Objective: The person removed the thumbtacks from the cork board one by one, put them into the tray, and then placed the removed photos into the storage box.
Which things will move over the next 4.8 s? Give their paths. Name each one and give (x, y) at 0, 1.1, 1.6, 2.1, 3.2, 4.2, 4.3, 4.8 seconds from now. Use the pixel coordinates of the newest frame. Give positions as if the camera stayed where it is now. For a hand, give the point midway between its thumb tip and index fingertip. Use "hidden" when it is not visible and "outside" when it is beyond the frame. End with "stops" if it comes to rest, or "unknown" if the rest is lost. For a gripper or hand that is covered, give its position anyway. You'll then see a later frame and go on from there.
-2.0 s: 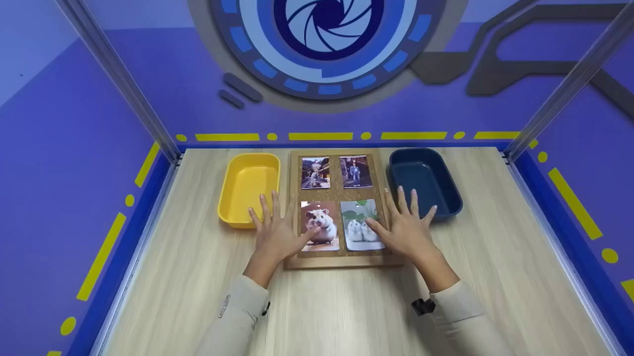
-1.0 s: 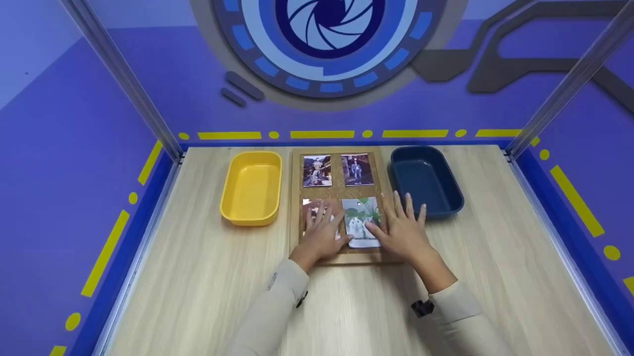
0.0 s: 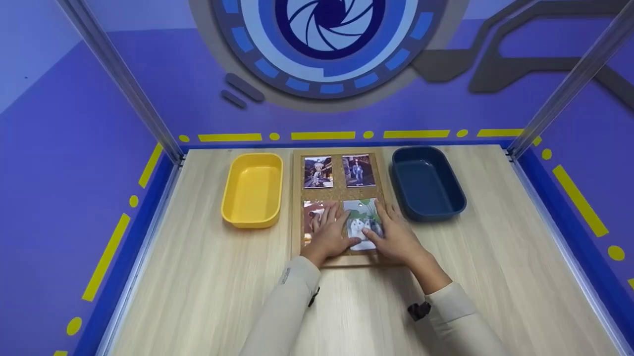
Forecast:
right hand: (374, 218) (369, 214) (366, 207) stops

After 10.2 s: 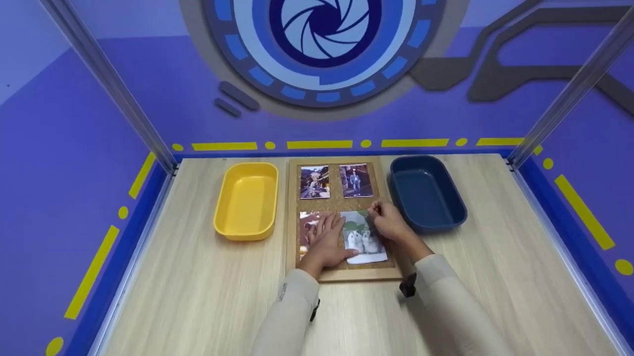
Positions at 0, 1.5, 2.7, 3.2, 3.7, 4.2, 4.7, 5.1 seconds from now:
small metal thumbtack: (369, 211) (421, 196) (427, 206) stops
right hand: (373, 214) (424, 200) (433, 209) (431, 205) (427, 197) (399, 207) (380, 221) (377, 227)

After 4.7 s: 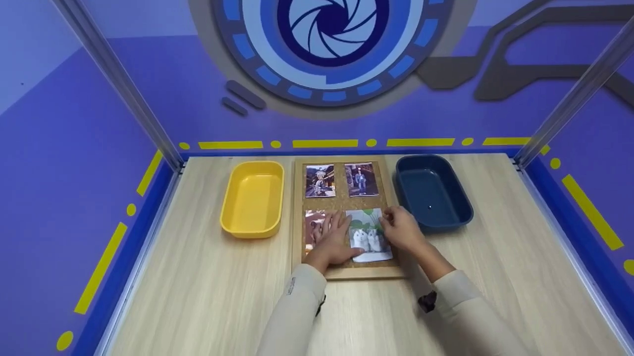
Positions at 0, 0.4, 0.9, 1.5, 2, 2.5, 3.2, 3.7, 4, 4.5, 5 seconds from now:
left hand: (360, 235) (360, 236) (360, 235) (360, 236) (360, 235) (359, 235) (359, 235) (349, 230) (327, 222) (254, 213) (238, 220)

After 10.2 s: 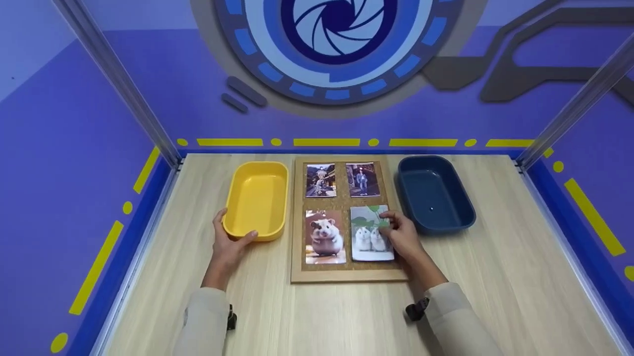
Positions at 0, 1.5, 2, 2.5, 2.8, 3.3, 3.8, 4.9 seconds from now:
photo of white hamsters with green leaves: (371, 233) (327, 210) (304, 207) (288, 208) (278, 206) (270, 202) (267, 199) (261, 200)
right hand: (384, 226) (341, 208) (319, 203) (305, 206) (297, 206) (289, 200) (285, 196) (280, 192)

